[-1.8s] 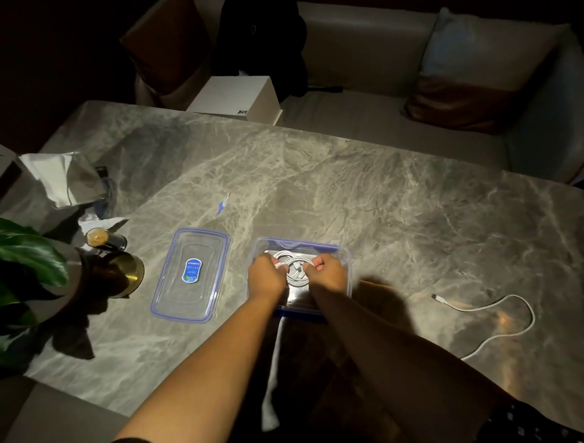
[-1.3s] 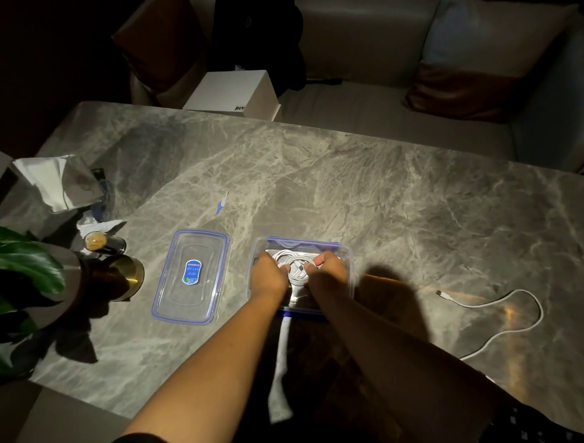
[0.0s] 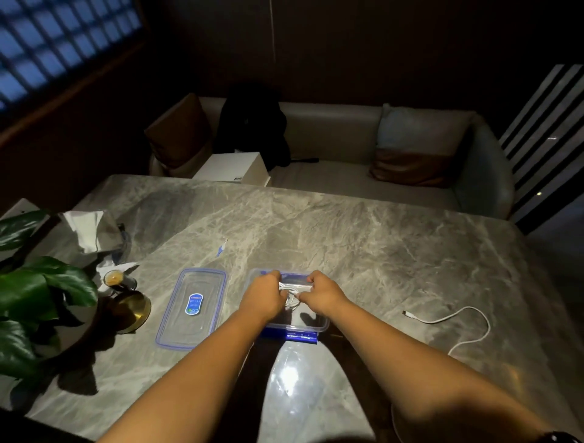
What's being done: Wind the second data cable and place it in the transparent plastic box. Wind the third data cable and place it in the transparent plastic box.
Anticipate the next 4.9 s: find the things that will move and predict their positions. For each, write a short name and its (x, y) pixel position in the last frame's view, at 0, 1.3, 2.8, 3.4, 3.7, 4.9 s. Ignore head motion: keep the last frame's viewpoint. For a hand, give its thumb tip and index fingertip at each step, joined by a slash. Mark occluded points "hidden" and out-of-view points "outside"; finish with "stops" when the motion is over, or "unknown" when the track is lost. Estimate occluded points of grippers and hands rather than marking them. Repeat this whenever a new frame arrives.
white data cable: (474, 336) (474, 336) (427, 370) (435, 360) (461, 349) (421, 260)
left hand: (286, 288)/(281, 280) (400, 313)/(391, 292) (420, 317)/(418, 317) (430, 307)/(432, 313) (434, 296)/(451, 294) (581, 377)/outside
right hand: (299, 294)/(306, 283) (425, 323)/(432, 303) (440, 315)/(444, 317) (449, 292)/(455, 292) (461, 274)/(469, 277) unknown

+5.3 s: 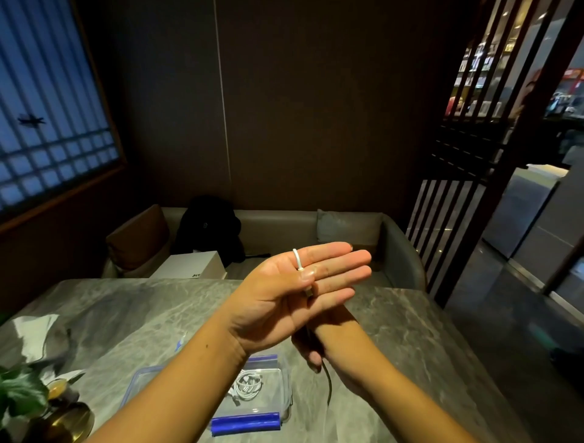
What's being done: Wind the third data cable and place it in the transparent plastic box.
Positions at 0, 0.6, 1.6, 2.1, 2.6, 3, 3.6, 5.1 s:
white data cable: (304, 279) (304, 308) (333, 302) (317, 305) (301, 298) (305, 293) (332, 297) (330, 295)
left hand: (325, 274)/(352, 249) (316, 297)/(342, 279) (353, 322)/(390, 314) (338, 310)/(375, 300) (314, 292)/(340, 278) (317, 284)/(336, 271) (344, 297)/(365, 293) (343, 289)/(371, 274)
right hand: (301, 330)/(292, 342) (320, 329)/(330, 347) (325, 259)/(327, 267) unknown

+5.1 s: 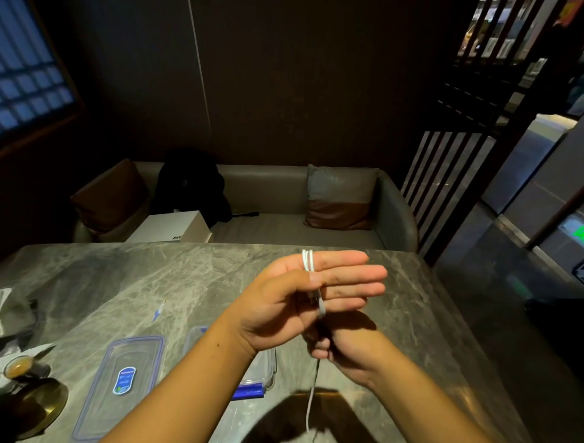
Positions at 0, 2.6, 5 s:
white data cable: (314, 281) (295, 275) (303, 285)
left hand: (330, 278)/(368, 259) (306, 262)/(336, 247) (324, 294)/(343, 265)
right hand: (305, 323)/(305, 317) (304, 310)/(298, 317) (308, 322)/(307, 325)

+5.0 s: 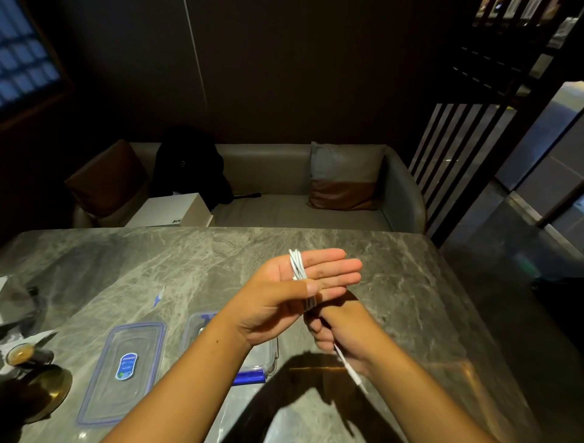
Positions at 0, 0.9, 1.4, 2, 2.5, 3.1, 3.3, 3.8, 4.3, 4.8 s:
white data cable: (301, 276) (313, 297) (319, 304) (315, 317) (316, 296) (321, 308) (319, 305) (318, 298) (320, 315) (325, 324)
left hand: (323, 288)/(344, 255) (327, 312)/(348, 290) (338, 312)/(359, 297) (332, 315)/(357, 304) (334, 299)/(348, 289) (326, 289)/(346, 300) (319, 288)/(329, 292) (322, 304)/(318, 295) (319, 308)/(322, 299) (314, 306)/(323, 308)
right hand: (307, 314)/(306, 318) (324, 296)/(330, 299) (314, 287)/(314, 274) (311, 291)/(298, 295) (311, 275)/(302, 279) (323, 280)/(317, 289) (328, 282)/(324, 291) (327, 286)/(318, 293) (325, 287)/(339, 296) (323, 283)/(335, 289)

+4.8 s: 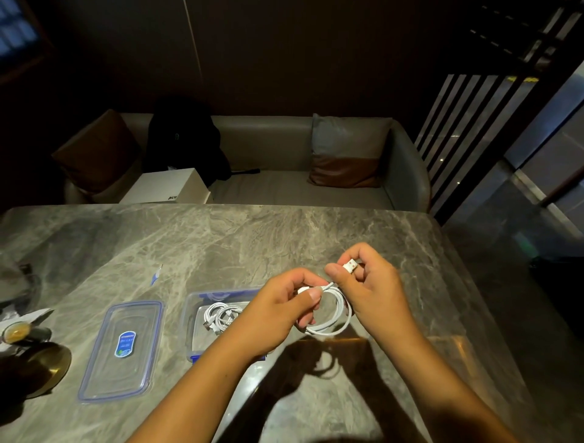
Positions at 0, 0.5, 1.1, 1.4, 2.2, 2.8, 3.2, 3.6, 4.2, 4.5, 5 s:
white data cable: (328, 309) (319, 302) (316, 297) (319, 297) (319, 300) (311, 296) (310, 301) (308, 302) (267, 302) (233, 304) (231, 313)
left hand: (317, 290)/(326, 292) (307, 281)/(313, 286) (304, 274)/(308, 283) (308, 278)/(309, 286) (313, 292)/(316, 286) (307, 289)/(298, 278) (300, 299)/(302, 277) (296, 295)/(303, 296) (256, 306)/(258, 294) (223, 307)/(224, 300) (225, 320)/(217, 316)
right hand: (327, 266)/(339, 273) (329, 274)/(322, 279) (319, 316)/(311, 278) (312, 296)/(316, 278) (335, 289)/(343, 292) (337, 285)/(345, 290) (322, 298)/(311, 294) (322, 297)/(314, 297) (279, 295)/(270, 293) (243, 297)/(240, 297) (243, 312)/(247, 310)

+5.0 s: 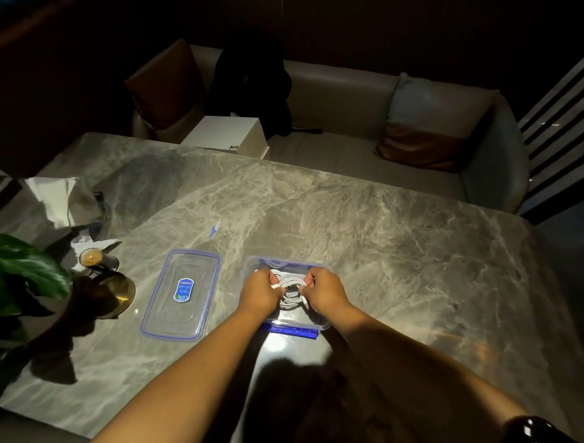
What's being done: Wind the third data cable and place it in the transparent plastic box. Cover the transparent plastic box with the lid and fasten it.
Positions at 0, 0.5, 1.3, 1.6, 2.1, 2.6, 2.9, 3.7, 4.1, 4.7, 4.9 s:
white data cable: (290, 287) (289, 292) (290, 297) (291, 300) (292, 296) stops
left hand: (283, 291)/(277, 287) (287, 296)/(278, 291) (286, 295)/(276, 289) (285, 293)/(276, 288) (287, 293)/(275, 277) (295, 294)/(287, 277) (292, 310)/(287, 292) (207, 306)/(202, 291) (163, 298)/(154, 284) (169, 303)/(154, 300) (168, 300)/(158, 297)
right hand: (302, 288)/(308, 288) (309, 286)/(306, 283) (308, 305)/(310, 298) (311, 311)/(312, 301) (307, 287)/(311, 285) (319, 293)/(326, 279) (330, 316)/(334, 289) (244, 311)/(250, 295) (197, 304)/(209, 292) (193, 308)/(216, 288) (191, 306)/(210, 287)

